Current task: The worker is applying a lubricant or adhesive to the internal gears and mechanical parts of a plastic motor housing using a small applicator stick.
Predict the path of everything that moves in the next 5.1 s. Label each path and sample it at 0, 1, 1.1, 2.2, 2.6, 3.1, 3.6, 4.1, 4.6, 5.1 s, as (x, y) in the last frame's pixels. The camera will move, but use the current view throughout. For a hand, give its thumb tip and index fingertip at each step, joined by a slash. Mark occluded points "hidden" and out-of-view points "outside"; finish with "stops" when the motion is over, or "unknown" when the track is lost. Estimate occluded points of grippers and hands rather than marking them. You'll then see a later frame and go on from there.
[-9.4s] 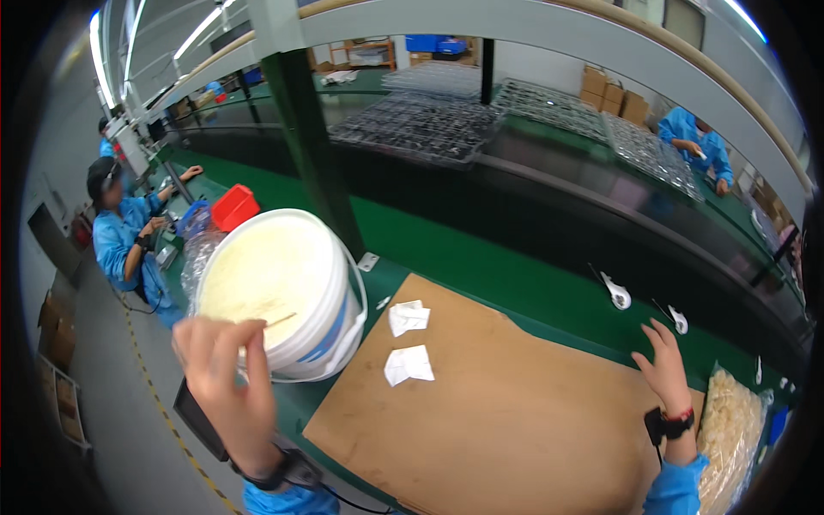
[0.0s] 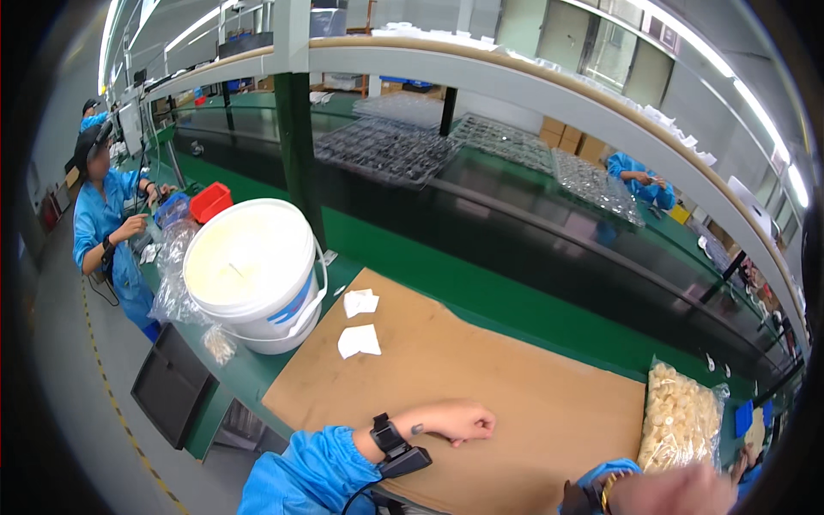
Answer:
white wiping tissue: (359, 341) (359, 341) (359, 341) (435, 380) (426, 399) (426, 399) (448, 408) (448, 404) (441, 418) (421, 408)
left hand: (491, 433)/(479, 437) (488, 436)/(488, 436) (486, 437)/(483, 438) (340, 423)/(331, 397) (369, 396)/(346, 361) (414, 389)/(403, 361) (447, 414)/(448, 403) (437, 401)/(445, 391) (433, 412)/(425, 378) (409, 406)/(418, 387)

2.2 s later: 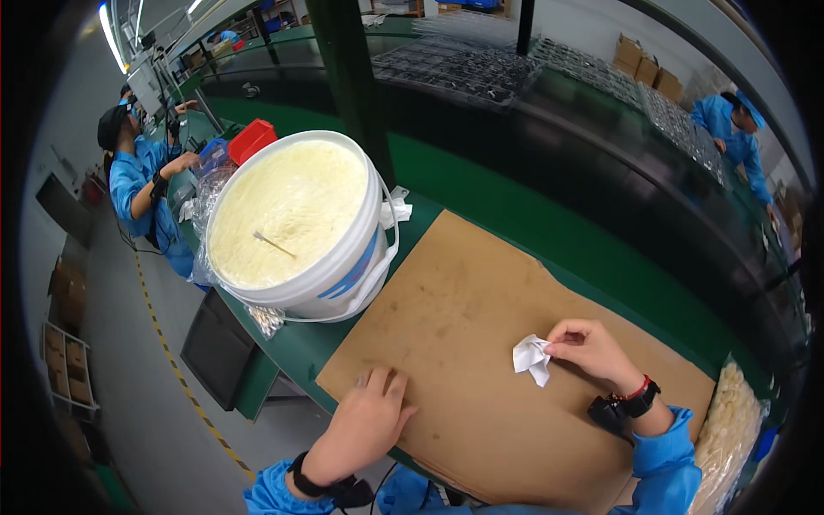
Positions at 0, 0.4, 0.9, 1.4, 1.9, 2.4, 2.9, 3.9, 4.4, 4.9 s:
white wiping tissue: (532, 358) (515, 375) (518, 379) (548, 407) (551, 403) (540, 422) (517, 403) (445, 307) (504, 353) (515, 351)
left hand: (413, 403)/(405, 371) (450, 365)/(427, 322) (507, 367)/(497, 330) (543, 412)/(546, 397) (536, 397)/(546, 382) (528, 408)/(529, 367) (499, 394)/(514, 369) (417, 323)/(421, 295) (463, 324)/(491, 315) (466, 341)/(468, 315)
right hand: (544, 345)/(544, 349) (533, 375)/(530, 376) (537, 375)/(532, 378) (557, 397)/(559, 392) (567, 380)/(564, 377) (537, 391)/(538, 371) (555, 394)/(548, 360) (474, 266)/(463, 266) (516, 321)/(502, 306) (536, 306)/(532, 289)

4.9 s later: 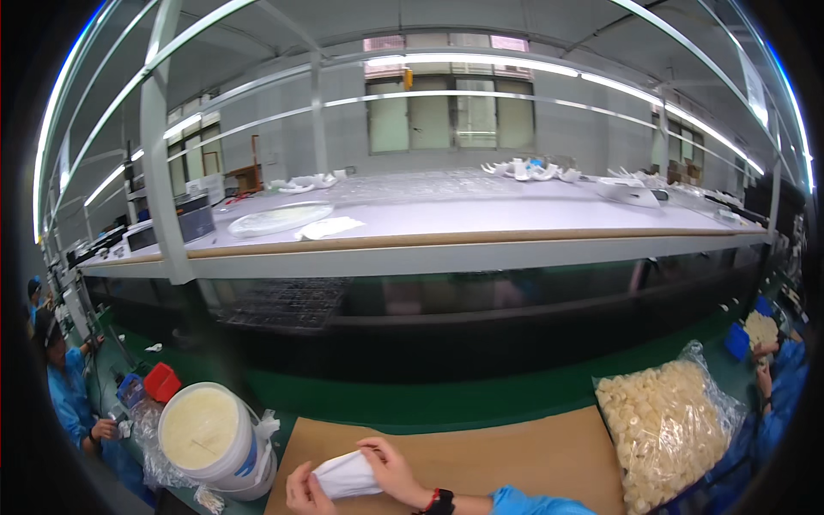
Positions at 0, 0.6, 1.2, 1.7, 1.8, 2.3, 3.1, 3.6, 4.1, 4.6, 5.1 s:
white wiping tissue: (346, 475) (304, 462) (295, 468) (295, 468) (294, 470) (305, 458) stops
left hand: (311, 475)/(308, 463) (282, 471)/(272, 460) (338, 503)/(314, 485) (334, 506)/(317, 490) (297, 510)/(295, 508) (253, 512)/(222, 498) outside/(284, 503) outside stops
right hand: (364, 451)/(358, 443) (313, 433)/(308, 419) (305, 474)/(301, 453) (307, 476)/(296, 453) (310, 479)/(296, 454) (346, 485)/(330, 449) outside/(541, 499) outside outside outside outside

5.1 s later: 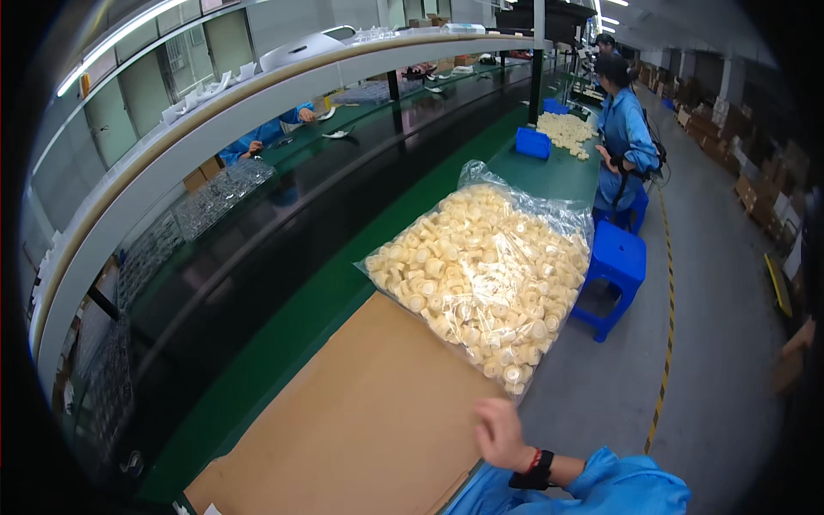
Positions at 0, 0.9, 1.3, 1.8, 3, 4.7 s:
right hand: (477, 433)/(472, 424) (503, 458)/(501, 451) (538, 477)/(540, 475) (545, 480)/(545, 477) (510, 477)/(509, 476) (475, 438)/(483, 434)

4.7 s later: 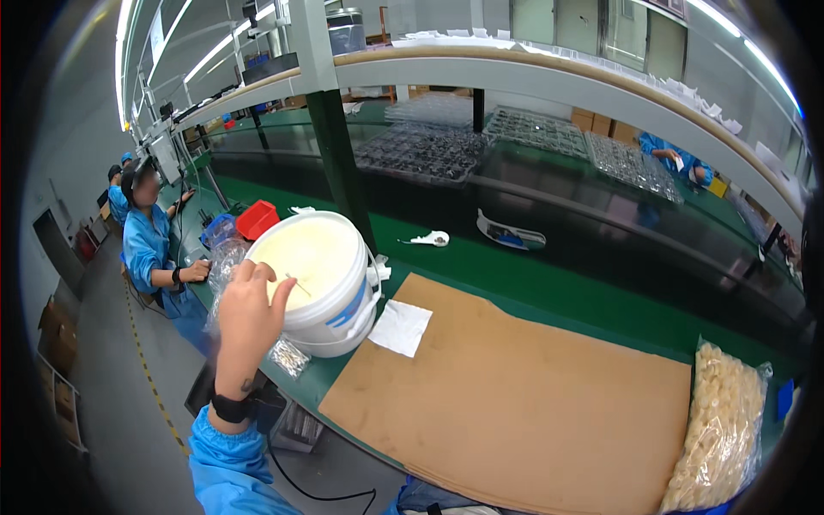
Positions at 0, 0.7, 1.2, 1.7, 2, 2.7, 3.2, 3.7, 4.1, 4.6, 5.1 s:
wooden cotton swab applicator: (299, 285) (301, 282) (304, 282) (302, 284) (297, 279) hidden hidden hidden (494, 234) (496, 235) hidden
white plastic motor housing: (433, 238) (433, 238) (433, 238) (433, 238) (433, 238) (545, 265) (558, 277) (574, 292) (574, 292) (555, 273) (582, 341)
left hand: (285, 280)/(270, 282) (293, 269)/(285, 276) (293, 268)/(284, 277) (291, 269)/(282, 279) (286, 265)/(279, 274) (507, 255)/(510, 255) (502, 247)/(505, 242) (507, 234)/(513, 232) (479, 231)/(486, 236) (481, 234)/(487, 233) (542, 287)/(553, 287)
right hand: (576, 501)/(576, 505) (575, 492)/(576, 496) (572, 490)/(572, 492) (570, 485)/(571, 487) (565, 486)/(566, 488) outside outside outside/(562, 499) (586, 341)/(586, 331) (546, 284)/(549, 284) (597, 334)/(577, 335)

